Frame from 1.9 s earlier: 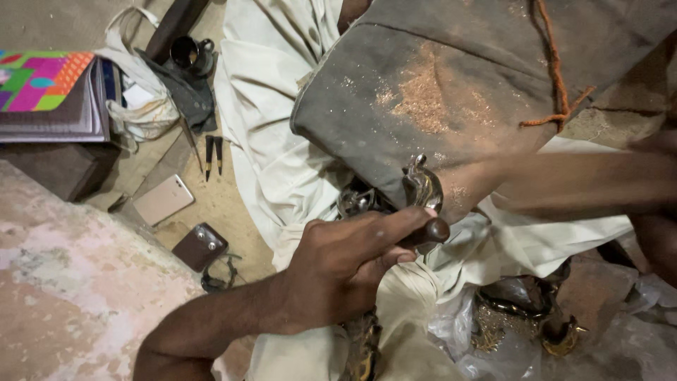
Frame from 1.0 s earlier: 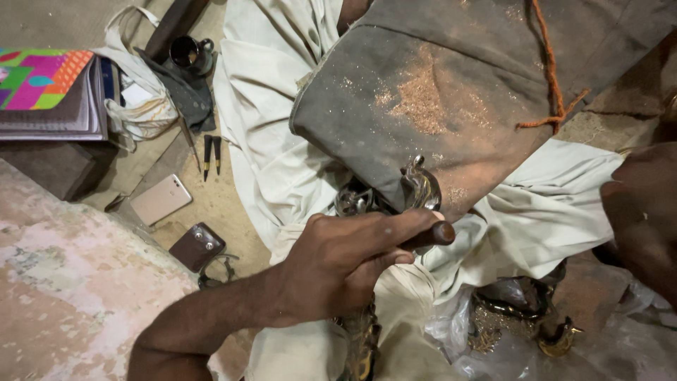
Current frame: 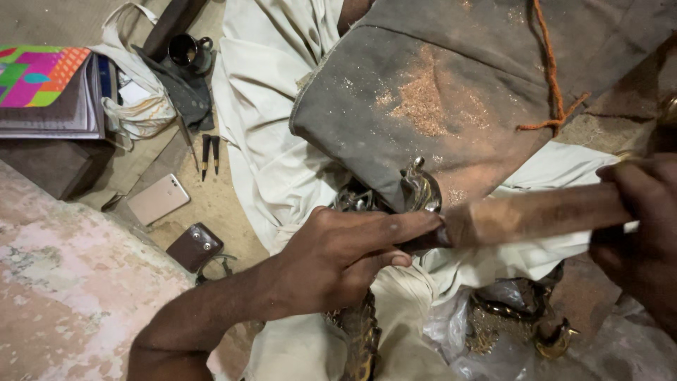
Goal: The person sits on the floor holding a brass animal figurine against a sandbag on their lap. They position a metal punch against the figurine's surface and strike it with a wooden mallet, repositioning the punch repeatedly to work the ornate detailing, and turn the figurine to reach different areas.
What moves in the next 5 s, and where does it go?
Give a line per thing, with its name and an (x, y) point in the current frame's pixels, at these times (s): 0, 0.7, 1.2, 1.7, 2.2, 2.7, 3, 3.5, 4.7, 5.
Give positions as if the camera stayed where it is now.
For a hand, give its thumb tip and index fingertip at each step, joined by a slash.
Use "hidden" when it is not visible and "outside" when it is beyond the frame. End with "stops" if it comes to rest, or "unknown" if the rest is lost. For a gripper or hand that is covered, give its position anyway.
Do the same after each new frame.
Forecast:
wooden mallet stick: (550, 214) (537, 177) (547, 175) (598, 186) (593, 234) outside (560, 253) (572, 245) (550, 243) (598, 241)
dark metal punch: (423, 239) (420, 217) (408, 229) (411, 238) (411, 264) (413, 271) (412, 276) (414, 275) (412, 266) (418, 265)
left hand: (400, 256)/(436, 210) (400, 233)/(428, 190) (394, 250)/(417, 200) (390, 253)/(420, 209) (391, 273)/(427, 244) (389, 279)/(425, 250) (395, 287)/(428, 260) (393, 286)/(424, 259) (395, 271)/(436, 244) (396, 276)/(437, 244)
right hand: (592, 212)/(598, 202) (592, 208)/(591, 165) (591, 207)/(600, 161) (598, 213)/(609, 183) (603, 240)/(631, 203) (593, 257)/(603, 241) (603, 264)/(609, 233) (592, 269)/(625, 215) (597, 254)/(599, 245) (587, 266)/(594, 246)

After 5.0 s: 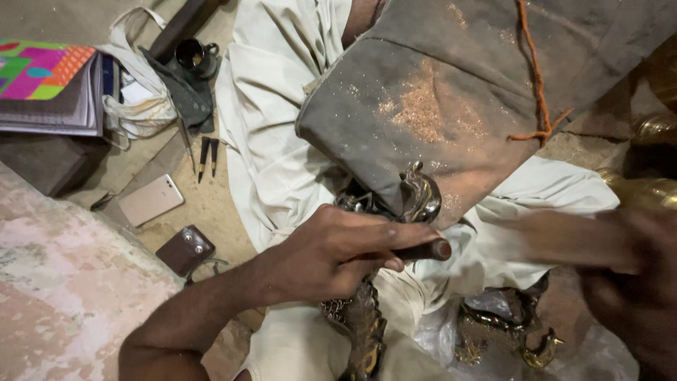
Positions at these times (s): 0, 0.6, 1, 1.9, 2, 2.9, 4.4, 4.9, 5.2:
wooden mallet stick: (582, 239) (533, 233) (519, 217) (631, 231) (548, 242) (628, 233) (518, 196) (635, 210) (630, 205)
dark metal punch: (419, 251) (415, 248) (407, 260) (414, 265) (415, 265) (415, 263) (401, 242) (406, 247) (406, 249)
left hand: (398, 263)/(438, 229) (385, 248)/(429, 224) (385, 262)/(419, 246) (376, 271)/(430, 249) (383, 272)/(428, 247) (392, 273)/(431, 247) (383, 255)/(412, 221) (384, 257)/(416, 224) (381, 258)/(412, 232)
right hand: (572, 263)/(578, 244) (572, 253)/(580, 214) (553, 244)/(558, 200) (571, 240)/(587, 238) (572, 239)/(583, 239) (567, 247)/(581, 230) (554, 223)/(549, 179) (600, 230)/(593, 206) (566, 239)/(599, 180)

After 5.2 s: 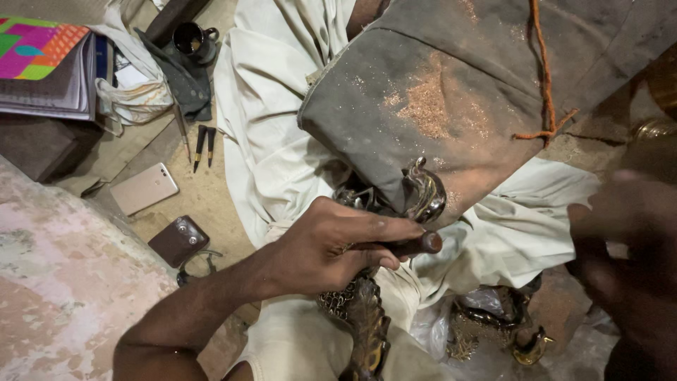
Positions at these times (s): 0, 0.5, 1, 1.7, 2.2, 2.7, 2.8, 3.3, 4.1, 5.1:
wooden mallet stick: (635, 206) (604, 242) (529, 201) (546, 99) (546, 99) (546, 99) (546, 99) (546, 99) (549, 92) (522, 105)
dark metal punch: (411, 244) (413, 243) (385, 219) (441, 365) (292, 139) (287, 121) (295, 135) (355, 284) outside (293, 160)
ornate brass animal figurine: (363, 267) (363, 267) (363, 267) (373, 243) (332, 228) (322, 230) (325, 231) (343, 246) stops
left hand: (386, 253)/(419, 227) (384, 249)/(420, 223) (386, 241)/(407, 209) (402, 365)/(411, 341) (261, 156)/(298, 186) (257, 128)/(295, 168) (263, 139)/(305, 177) (336, 303)/(360, 297) outside/(439, 366) (305, 189)/(307, 159)
right hand: (569, 238)/(607, 180) (574, 241)/(587, 212) (570, 220)/(579, 175) (475, 199)/(484, 192) (401, 267)/(404, 257) (367, 267)/(383, 232) (358, 267)/(379, 229) (373, 284)/(381, 236) (556, 158)/(593, 130) (510, 193)/(548, 154)

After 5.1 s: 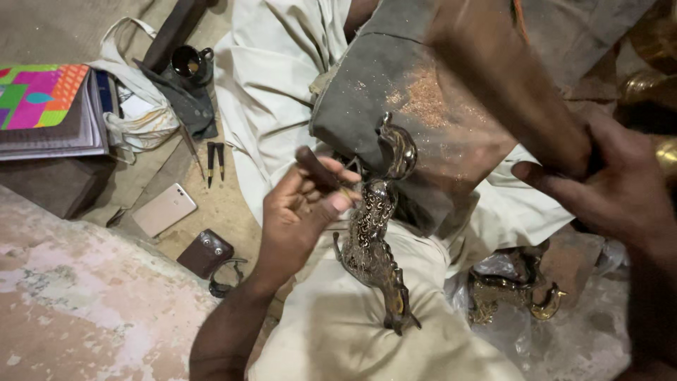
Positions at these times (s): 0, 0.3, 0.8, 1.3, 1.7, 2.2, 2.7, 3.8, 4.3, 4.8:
wooden mallet stick: (518, 90) (514, 146) (517, 167) (531, 152) (518, 145) (536, 148) (574, 129) (543, 92) (470, 134) (549, 88)
dark metal punch: (326, 177) (353, 196) (376, 199) (371, 204) (365, 199) (370, 204) (372, 207) (345, 193) stops
left hand: (341, 202)/(337, 173) (363, 219)/(366, 189) (363, 215)/(385, 183) (355, 217)/(376, 188) (364, 222)/(370, 183) (358, 224)/(373, 192) (354, 220)/(376, 190) (350, 206)/(351, 175) (340, 211)/(354, 174) (345, 208)/(348, 172)
right hand: (518, 176)/(549, 137) (560, 195)/(574, 155) (570, 218)/(570, 169) (586, 198)/(574, 182) (587, 189)/(583, 153) (580, 188)/(585, 151) (593, 186)/(599, 144) (586, 132)/(585, 64) (550, 125)/(533, 90) (555, 137)/(546, 95)

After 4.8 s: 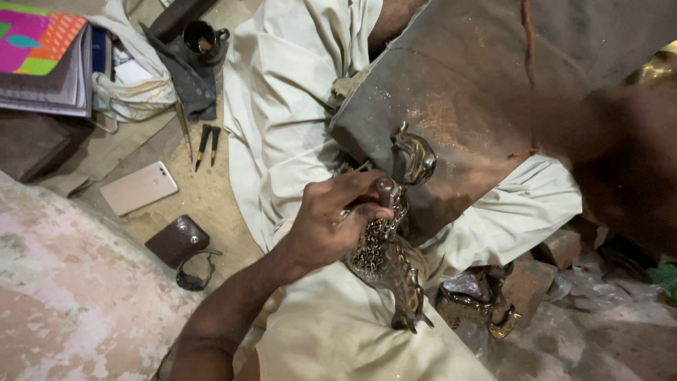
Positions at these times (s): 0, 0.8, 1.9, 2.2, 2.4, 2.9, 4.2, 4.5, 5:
wooden mallet stick: (561, 127) (482, 158) (594, 178) (532, 180) (573, 180) (566, 184) (546, 180) (633, 176) (655, 182)
dark metal punch: (381, 192) (372, 197) (407, 199) (406, 198) (412, 199) (414, 199) stops
left hand: (372, 207)/(388, 173) (381, 214)/(383, 198) (365, 210)/(415, 181) (372, 204)/(421, 189) (371, 208)/(418, 183) (392, 210)/(423, 183) (377, 205)/(427, 185) (379, 204)/(423, 183) (366, 195)/(427, 185)
right hand: (571, 168)/(571, 131) (583, 162)/(580, 123) (577, 213)/(591, 169) (583, 209)/(593, 177) (576, 212)/(582, 186) (595, 210)/(605, 218) (587, 208)/(589, 194) (586, 214)/(592, 198) (598, 220)/(582, 179)

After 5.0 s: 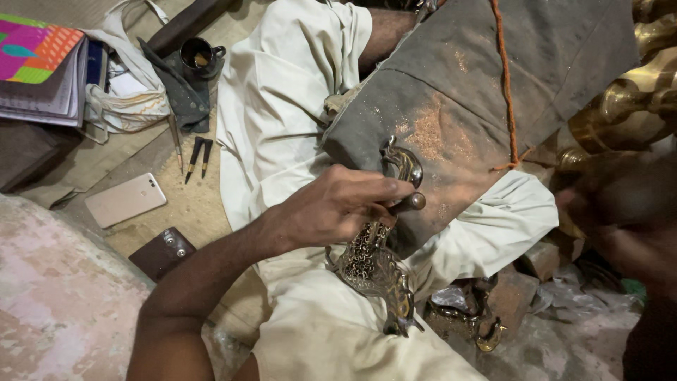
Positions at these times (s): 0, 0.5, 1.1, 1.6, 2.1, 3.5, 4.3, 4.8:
wooden mallet stick: (619, 190) (518, 205) (588, 179) (606, 184) (600, 188) (522, 182) (520, 186) (526, 193)
dark metal punch: (406, 202) (406, 210) (429, 194) (430, 199) (431, 199) (417, 164) (420, 203) (422, 209)
left hand: (359, 203)/(416, 193) (362, 207)/(419, 198) (411, 206)/(439, 180) (412, 205)/(446, 185) (419, 204)/(450, 186) (408, 187)/(438, 151) (417, 215)/(438, 184) (415, 218)/(440, 187)
right hand: (572, 226)/(556, 188) (565, 239)/(559, 207) (535, 188)/(568, 165) (545, 191)/(570, 184) (553, 197)/(578, 182) (527, 206)/(547, 179) (573, 207)/(593, 167) (590, 207)/(610, 176)

